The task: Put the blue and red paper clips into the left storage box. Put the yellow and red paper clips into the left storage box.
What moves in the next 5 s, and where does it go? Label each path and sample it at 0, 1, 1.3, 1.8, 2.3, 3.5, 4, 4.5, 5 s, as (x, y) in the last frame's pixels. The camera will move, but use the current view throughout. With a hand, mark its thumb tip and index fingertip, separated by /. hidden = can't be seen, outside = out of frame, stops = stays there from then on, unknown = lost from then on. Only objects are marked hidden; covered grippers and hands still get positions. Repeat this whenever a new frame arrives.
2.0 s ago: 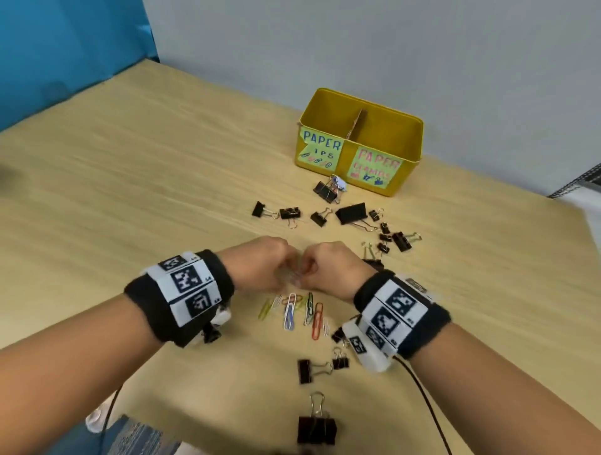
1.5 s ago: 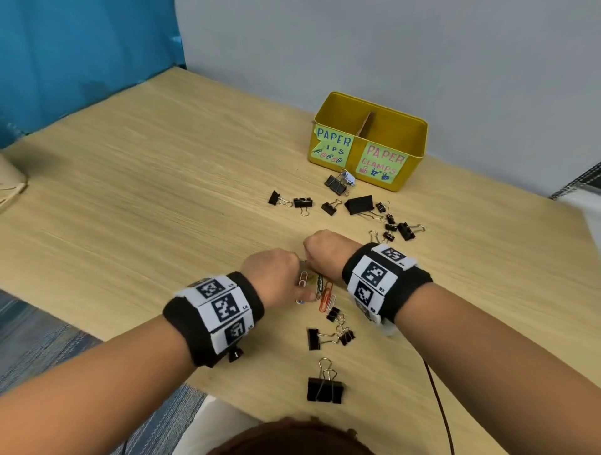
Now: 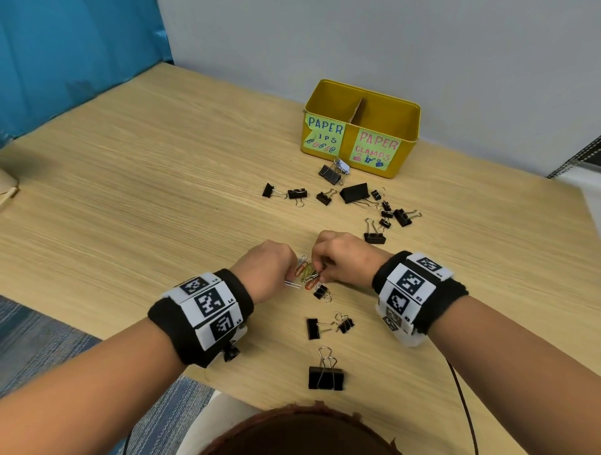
bunch of blue, red and white paper clips: (303, 279) (330, 134) (336, 70) hidden hidden hidden hidden hidden hidden
bunch of yellow and red paper clips: (305, 275) (305, 275) (305, 275) (305, 275) (301, 275) (303, 278) (336, 129) hidden hidden
left hand: (283, 272)/(292, 277) (313, 149)/(321, 143) (329, 92)/(324, 91) (318, 166)/(323, 164) (295, 259)/(299, 257) (277, 263)/(277, 264) (291, 157)/(289, 154) (326, 101)/(328, 104) (290, 323)/(334, 289)
right hand: (320, 277)/(314, 268) (334, 139)/(338, 141) (334, 76)/(338, 77) (323, 176)/(318, 174) (310, 281)/(307, 276) (306, 277)/(302, 274) (331, 135)/(330, 130) (343, 97)/(340, 96) (321, 344)/(330, 278)

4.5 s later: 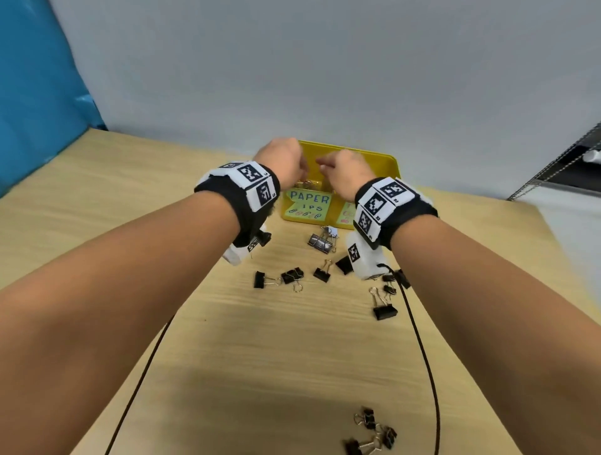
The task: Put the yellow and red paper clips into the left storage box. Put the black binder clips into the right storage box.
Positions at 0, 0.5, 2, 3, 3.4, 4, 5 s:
large black binder clip: (345, 265) (345, 265) (345, 265) hidden hidden hidden (357, 191)
medium black binder clip: (405, 280) (405, 280) (405, 280) (401, 274) (383, 278) (380, 280) (402, 274)
tiny black binder clips: (387, 276) (387, 276) (387, 276) (387, 276) (373, 257) (377, 262) (377, 262)
large black binder clip: outside outside (356, 372) hidden hidden hidden hidden
medium black binder clip: (353, 447) (353, 447) (290, 341) hidden hidden hidden hidden
left hand: (306, 172)/(307, 172) outside/(367, 400) (309, 342)/(317, 334) (390, 271)/(395, 241) (355, 282)/(368, 266) (357, 293)/(365, 274) (364, 198)/(374, 165)
right hand: (323, 165)/(317, 160) outside/(364, 393) (345, 375)/(342, 356) (388, 289)/(400, 238) (367, 303)/(381, 269) (361, 298)/(374, 270) (387, 261)/(390, 264)

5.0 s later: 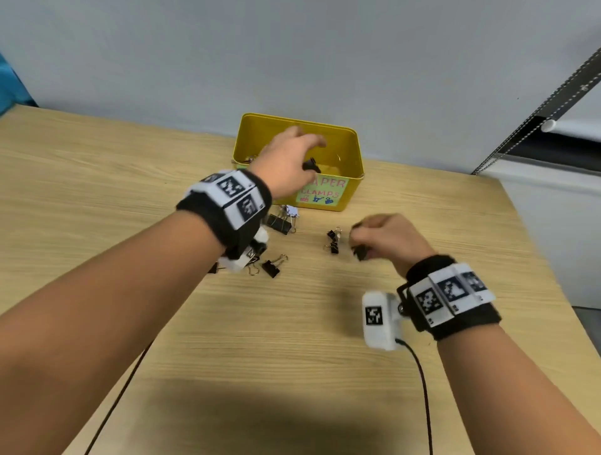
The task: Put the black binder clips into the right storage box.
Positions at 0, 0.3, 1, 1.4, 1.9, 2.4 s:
small black binder clip: (212, 263) (212, 263) (212, 263) (212, 263) (215, 266) (298, 168)
small black binder clip: (248, 259) (248, 259) (248, 259) (248, 259) (246, 259) (313, 170)
black binder clip with pale tag: (279, 223) (283, 226) (308, 206) hidden hidden hidden
medium black binder clip: (360, 251) (337, 145) hidden hidden hidden hidden
left hand: (318, 173)/(328, 137) (282, 245)/(292, 201) (313, 215)/(317, 198) (322, 170)/(324, 136) (214, 279)/(224, 259) (299, 176)/(307, 159)
right hand: (343, 239)/(348, 242) (321, 128)/(323, 129) (328, 248)/(322, 248) (342, 162)/(334, 154) (250, 282)/(241, 247) (321, 181)/(311, 163)

